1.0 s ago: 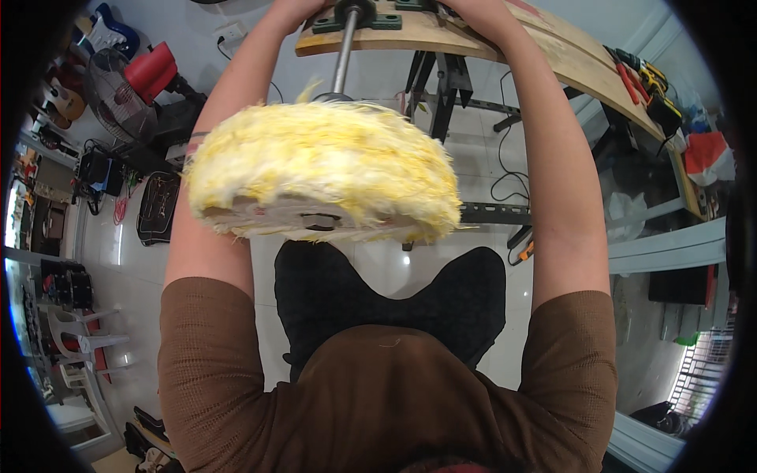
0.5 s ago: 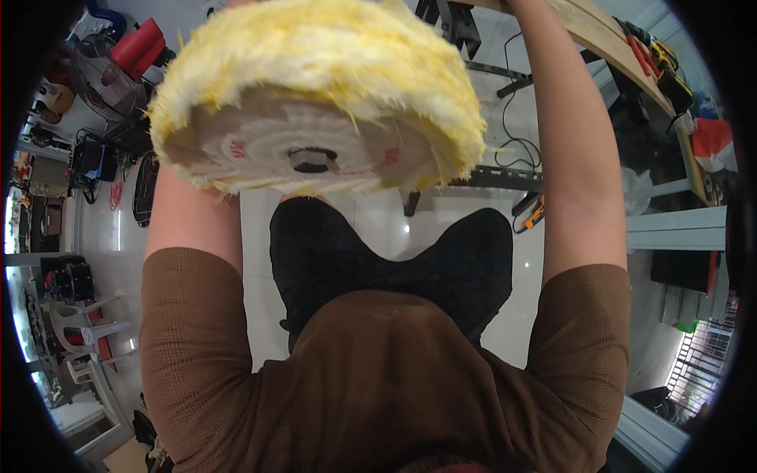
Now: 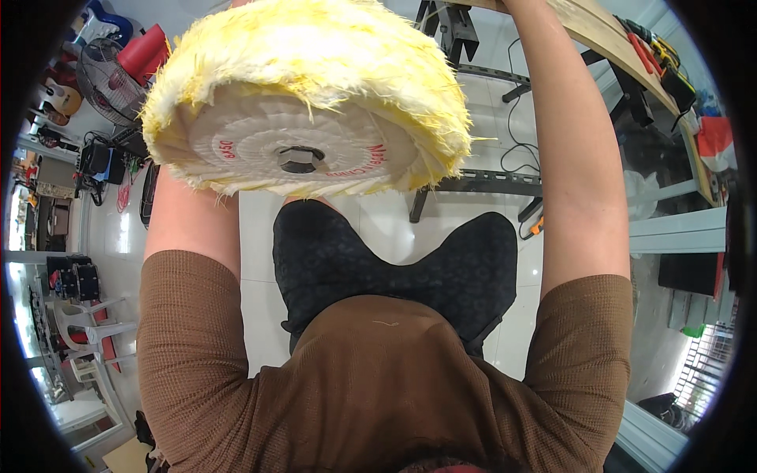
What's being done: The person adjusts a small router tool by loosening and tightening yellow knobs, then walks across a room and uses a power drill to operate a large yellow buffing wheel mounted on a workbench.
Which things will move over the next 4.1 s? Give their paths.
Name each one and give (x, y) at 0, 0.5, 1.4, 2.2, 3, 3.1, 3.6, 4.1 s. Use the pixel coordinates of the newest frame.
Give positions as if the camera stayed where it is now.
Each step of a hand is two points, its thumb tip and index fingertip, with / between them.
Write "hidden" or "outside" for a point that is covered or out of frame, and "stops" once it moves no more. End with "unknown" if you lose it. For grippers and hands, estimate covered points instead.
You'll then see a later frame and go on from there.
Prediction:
metal adjustable wrench: hidden outside outside outside outside (197, 91) (123, 352) (69, 279)
left hand: outside outside outside outside (274, 6)/(270, 9) (210, 104)/(210, 106) (136, 368)/(134, 364) (81, 337)/(81, 336)

